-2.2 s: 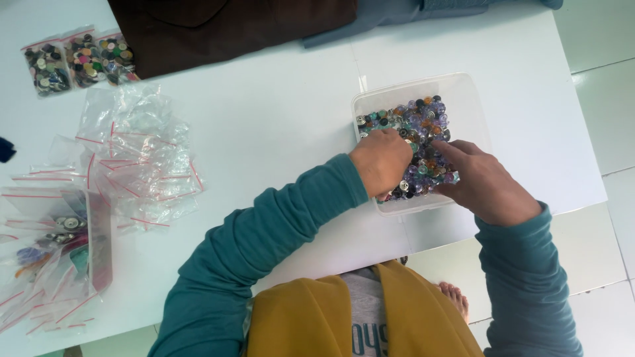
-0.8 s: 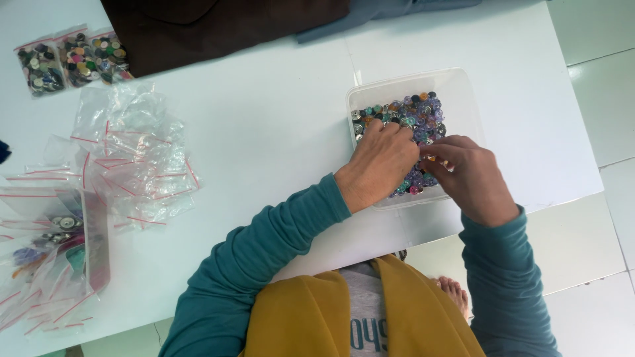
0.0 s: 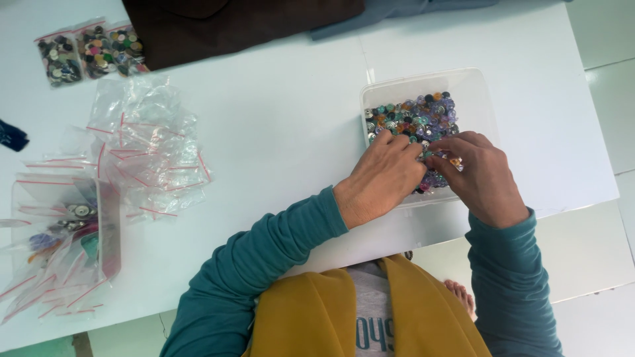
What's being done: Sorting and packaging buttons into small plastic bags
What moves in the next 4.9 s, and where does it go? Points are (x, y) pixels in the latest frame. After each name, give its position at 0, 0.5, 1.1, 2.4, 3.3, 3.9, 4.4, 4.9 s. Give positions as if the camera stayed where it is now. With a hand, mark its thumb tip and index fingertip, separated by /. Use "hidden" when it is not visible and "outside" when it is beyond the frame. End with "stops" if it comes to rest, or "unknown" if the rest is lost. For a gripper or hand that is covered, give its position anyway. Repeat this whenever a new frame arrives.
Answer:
translucent teal button: hidden (300, 141) (260, 148) stops
translucent teal button: hidden (327, 141) (276, 143) stops
translucent teal button: hidden hidden hidden hidden (296, 149) (261, 165) stops
translucent teal button: hidden hidden hidden hidden (324, 154) (276, 159) stops
left hand: (411, 177)/(410, 174) (298, 147)/(296, 137) (261, 153)/(256, 143) (408, 132)/(407, 136) (293, 155)/(283, 149) (259, 171)/(252, 162) (300, 146)/(297, 139) (383, 133)/(381, 138)
right hand: (432, 158)/(433, 146) (332, 146)/(328, 134) (281, 145)/(278, 137) (431, 163)/(427, 153) (324, 161)/(329, 146) (277, 163)/(280, 153) (317, 162)/(314, 153) (408, 134)/(404, 131)

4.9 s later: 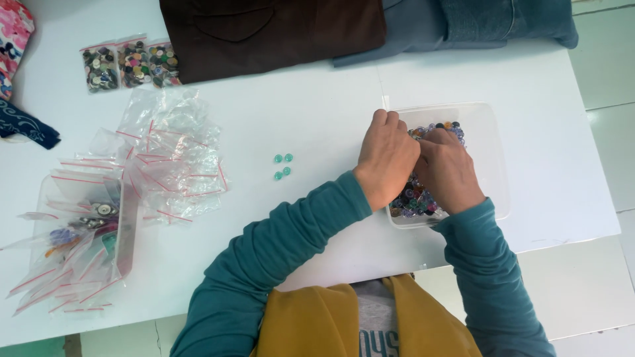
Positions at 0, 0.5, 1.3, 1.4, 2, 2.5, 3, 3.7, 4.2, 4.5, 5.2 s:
translucent teal button: hidden hidden (368, 163) (382, 153) (333, 228) (290, 186) stops
translucent teal button: hidden hidden hidden hidden hidden hidden hidden hidden hidden (342, 196) (277, 205)
translucent teal button: hidden hidden hidden hidden hidden hidden hidden hidden hidden (402, 203) (290, 202)
left hand: (394, 155)/(392, 159) (395, 156)/(395, 161) (281, 193)/(272, 195) (272, 198)/(265, 199) (274, 197)/(267, 193) (277, 194)/(269, 189) (319, 200)/(317, 190) (392, 192)/(394, 205) (437, 188)/(425, 178) (348, 199)/(333, 191) (276, 209)/(267, 198)
right hand: (418, 158)/(414, 155) (416, 161)/(416, 158) (360, 167)/(364, 158) (373, 158)/(379, 147) (327, 237)/(326, 224) (290, 188)/(286, 180) (325, 234)/(322, 222) (415, 209)/(415, 201) (444, 172)/(448, 164) (399, 207)/(405, 197) (287, 206)/(292, 199)

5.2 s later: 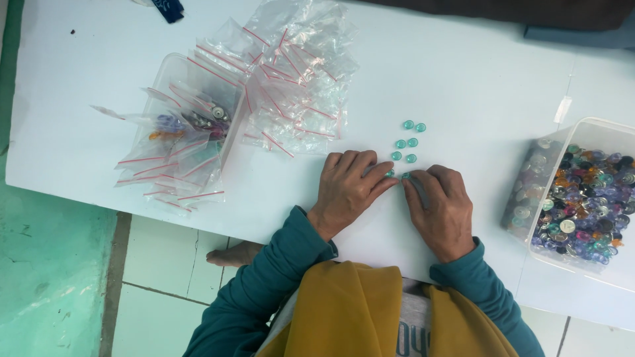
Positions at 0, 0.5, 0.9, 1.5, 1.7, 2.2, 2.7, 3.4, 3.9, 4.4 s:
translucent teal button: hidden hidden hidden hidden hidden (432, 187) (373, 191) hidden hidden hidden
translucent teal button: hidden hidden hidden hidden hidden (483, 225) (403, 195) hidden hidden (402, 196)
small clear zip bag with red seal: hidden hidden hidden hidden hidden hidden hidden (283, 146) (275, 152) (338, 204)
left hand: (397, 180)/(392, 164) (426, 186)/(421, 172) (573, 211)/(573, 220) (545, 198)/(537, 204) (563, 194)/(567, 203) (433, 193)/(432, 185) (376, 197)/(374, 184) (277, 193)/(275, 189) (275, 185)/(262, 167) (340, 202)/(332, 203)
right hand: (407, 180)/(414, 175) (439, 203)/(440, 193) (575, 241)/(583, 234) (562, 234)/(555, 223) (571, 229)/(575, 221) (490, 237)/(499, 225) (403, 201)/(405, 192) (295, 171)/(291, 148) (300, 153)/(299, 150) (389, 207)/(391, 193)

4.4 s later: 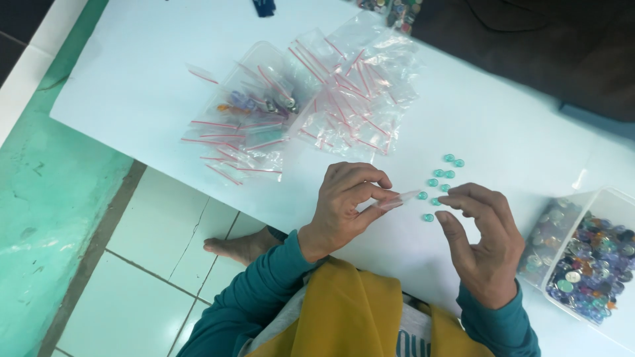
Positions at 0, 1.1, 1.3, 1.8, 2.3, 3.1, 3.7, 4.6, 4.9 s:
translucent teal button: (449, 158) (449, 158) (449, 158) (449, 158) (449, 158) (464, 158) (448, 164) hidden hidden
translucent teal button: (439, 173) (439, 173) (439, 173) (439, 173) (439, 173) (439, 173) (449, 168) (469, 159) (434, 147)
translucent teal button: (449, 175) (449, 175) (449, 175) (449, 175) (449, 175) (449, 175) (458, 169) (474, 160) (466, 162)
small clear zip bag with red seal: (395, 200) (447, 217) (448, 215) (432, 217) (440, 145) (438, 150) (437, 153) stops
left hand: (397, 199)/(390, 198) (466, 235)/(473, 200) (463, 244)/(468, 197) (452, 237)/(451, 202) (457, 172)/(462, 125) (450, 175)/(455, 132) stops
right hand: (443, 211)/(447, 200) (449, 237)/(459, 237) (449, 236)/(458, 237) (461, 234)/(464, 214) (462, 160)/(468, 151) (471, 161)/(472, 149) (473, 159)/(477, 146) (470, 161)/(477, 150) (465, 164)/(469, 150)

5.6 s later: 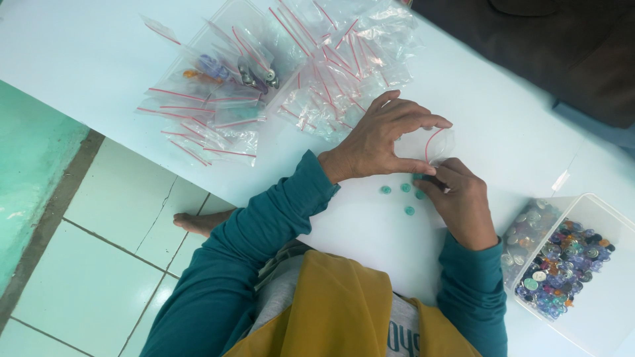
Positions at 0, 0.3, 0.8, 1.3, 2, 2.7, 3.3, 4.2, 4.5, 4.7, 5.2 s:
translucent teal button: (417, 178) (422, 168) (434, 148) hidden hidden hidden hidden hidden hidden hidden hidden
translucent teal button: (425, 179) (435, 177) (455, 171) hidden hidden hidden hidden hidden hidden hidden hidden
translucent teal button: (406, 187) (406, 187) (406, 187) (406, 187) (426, 181) (454, 175) hidden hidden hidden hidden hidden
translucent teal button: (420, 194) (420, 194) (420, 194) (420, 194) (430, 183) (457, 176) hidden hidden hidden hidden hidden
translucent teal button: (385, 189) (385, 189) (385, 189) (385, 189) (385, 189) (385, 189) (385, 189) (458, 204) (447, 179) hidden hidden
translucent teal button: (409, 210) (409, 210) (409, 210) (409, 210) (409, 210) (409, 210) (409, 210) (462, 206) (460, 195) (461, 193) hidden
small clear zip bag with red seal: (424, 146) (424, 148) (425, 154) (425, 153) (422, 149) (427, 159) (423, 152) (429, 166) (430, 174) (429, 174) (428, 169)
left hand: (433, 173)/(445, 127) (434, 177)/(447, 129) (436, 182)/(449, 137) (434, 180)/(449, 134) (432, 178)/(444, 128) (436, 187)/(452, 141) (434, 178)/(448, 133) (437, 192)/(454, 146) (437, 202)/(456, 158) (437, 205)/(456, 159) (431, 172)/(454, 146)
right hand: (419, 183)/(421, 175) (434, 173)/(441, 164) (446, 173)/(458, 159) (460, 168)/(464, 164) (419, 187)/(427, 178) (444, 176)/(457, 162) (418, 210)/(427, 191) (451, 210)/(464, 195) (450, 195)/(464, 177) (453, 194)/(466, 178) (450, 178)/(461, 148)

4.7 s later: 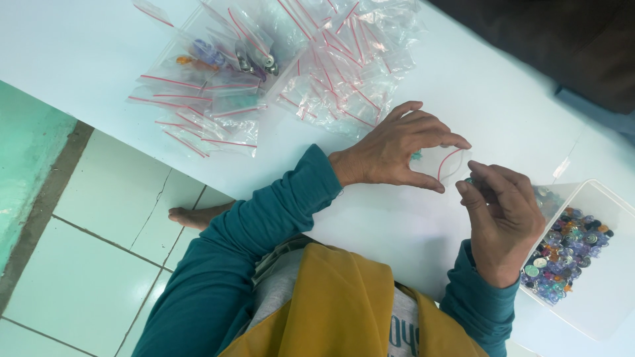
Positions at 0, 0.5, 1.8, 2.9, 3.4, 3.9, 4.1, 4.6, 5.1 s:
small clear zip bag with red seal: (438, 163) (436, 158) (471, 170) (472, 154) (470, 153) (469, 152) (456, 160) (464, 152) (467, 151)
left hand: (445, 193)/(466, 147) (439, 160)/(464, 133) (438, 181)/(433, 171) (449, 162)/(440, 159) (451, 162)/(442, 161) (448, 158)/(437, 160) (446, 157)/(437, 160) (452, 158)/(441, 163) (452, 167)/(444, 166)
right hand: (462, 182)/(476, 165) (459, 166)/(470, 135) (451, 167)/(455, 166) (468, 156)/(461, 160) (468, 159)/(463, 164) (466, 156)/(459, 161) (453, 163)/(452, 166) (456, 156)/(453, 160) (476, 153)/(469, 161)

